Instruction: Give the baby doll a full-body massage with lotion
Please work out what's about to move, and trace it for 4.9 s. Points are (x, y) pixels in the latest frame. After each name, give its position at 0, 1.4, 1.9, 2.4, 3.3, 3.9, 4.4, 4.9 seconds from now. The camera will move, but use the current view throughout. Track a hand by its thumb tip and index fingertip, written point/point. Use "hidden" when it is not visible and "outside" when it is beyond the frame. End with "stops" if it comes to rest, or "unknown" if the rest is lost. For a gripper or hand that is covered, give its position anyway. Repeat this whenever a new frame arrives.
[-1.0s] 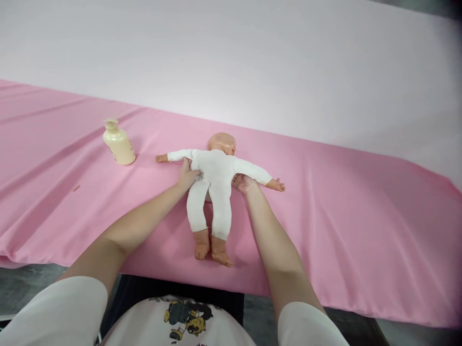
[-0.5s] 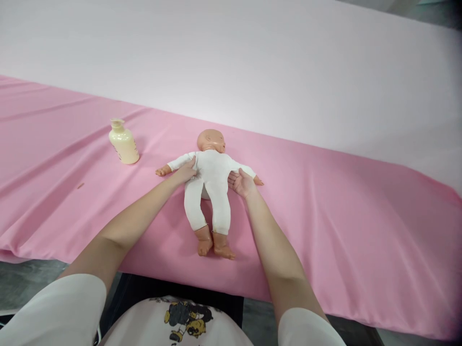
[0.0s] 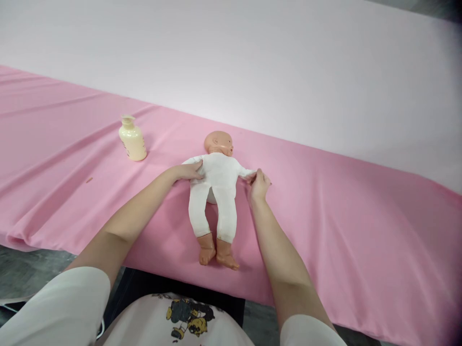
right hand: (257, 168)/(251, 177) (230, 177)/(227, 171) unknown

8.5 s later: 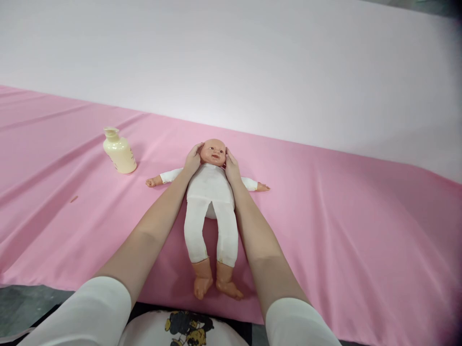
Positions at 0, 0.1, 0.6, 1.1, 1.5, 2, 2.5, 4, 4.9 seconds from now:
left hand: (203, 149)/(206, 143) (204, 149)/(206, 143) (202, 148)/(206, 143) (209, 161)/(204, 141) (213, 164)/(205, 140) (212, 161)/(205, 141) (211, 158)/(205, 141) (211, 152)/(205, 141) (211, 151)/(207, 140)
right hand: (226, 152)/(227, 147) (225, 152)/(227, 146) (222, 157)/(227, 146) (222, 160)/(227, 147) (215, 161)/(227, 146) (216, 163)/(227, 146) (218, 159)/(227, 146) (226, 152)/(226, 146) (223, 154)/(220, 157)

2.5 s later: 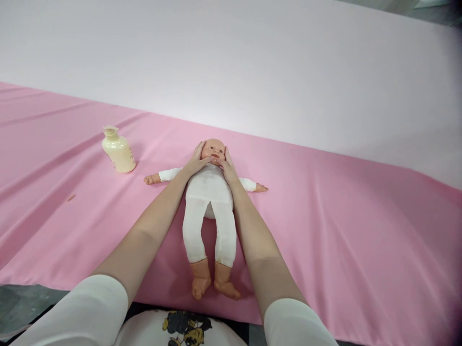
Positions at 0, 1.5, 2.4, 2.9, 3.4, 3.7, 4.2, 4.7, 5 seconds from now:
left hand: (211, 158)/(205, 141) (210, 152)/(205, 141) (210, 151)/(207, 140) (199, 147)/(204, 147) (129, 105)/(141, 104) (107, 114)/(114, 125) (118, 115)/(117, 128) (160, 96)/(164, 93) (235, 132)/(250, 120)
right hand: (217, 160)/(226, 147) (225, 153)/(225, 147) (223, 154)/(219, 157) (226, 154)/(224, 161) (226, 154)/(226, 151) (226, 154)/(226, 151) (225, 154)/(224, 151) (228, 147)/(234, 136) (240, 146)/(243, 111)

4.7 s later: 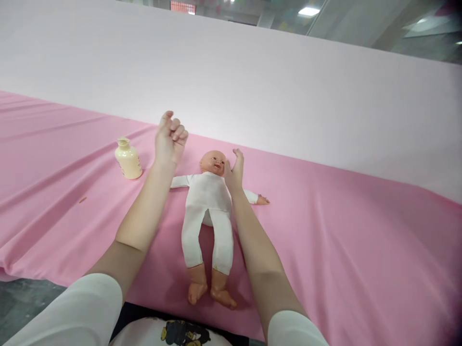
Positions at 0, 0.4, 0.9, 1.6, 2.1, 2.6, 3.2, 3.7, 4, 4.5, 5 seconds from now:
left hand: (169, 115)/(172, 113) (232, 146)/(246, 137) (254, 170)/(266, 153) (273, 199)/(266, 164) unknown
right hand: (228, 159)/(234, 149) (234, 159)/(237, 130) (257, 159)/(253, 134) (250, 153)/(233, 142) (195, 187)/(190, 177) (198, 188)/(191, 181) (207, 186)/(198, 184) (213, 188)/(209, 177) (207, 203)/(213, 185) (210, 228)/(204, 210) (213, 198)/(218, 184)

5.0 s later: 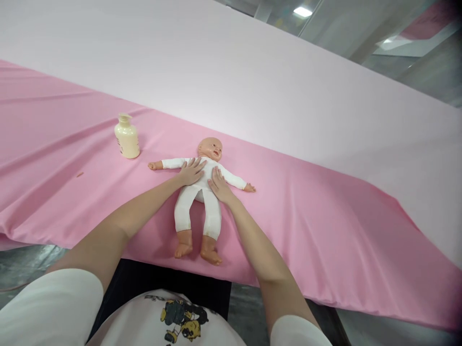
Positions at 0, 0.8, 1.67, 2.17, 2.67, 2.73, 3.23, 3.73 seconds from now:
left hand: (203, 171)/(206, 161) (188, 165)/(187, 157) (179, 167)/(177, 154) (182, 167)/(187, 162) (189, 169)/(185, 170) (190, 169)/(185, 167) (180, 151)/(175, 148) unknown
right hand: (207, 178)/(212, 167) (224, 177)/(230, 170) (183, 219)/(177, 200) (182, 194)/(179, 183) (218, 177)/(223, 182) (217, 178)/(222, 183) (238, 170)/(231, 170) (252, 173)/(256, 174)

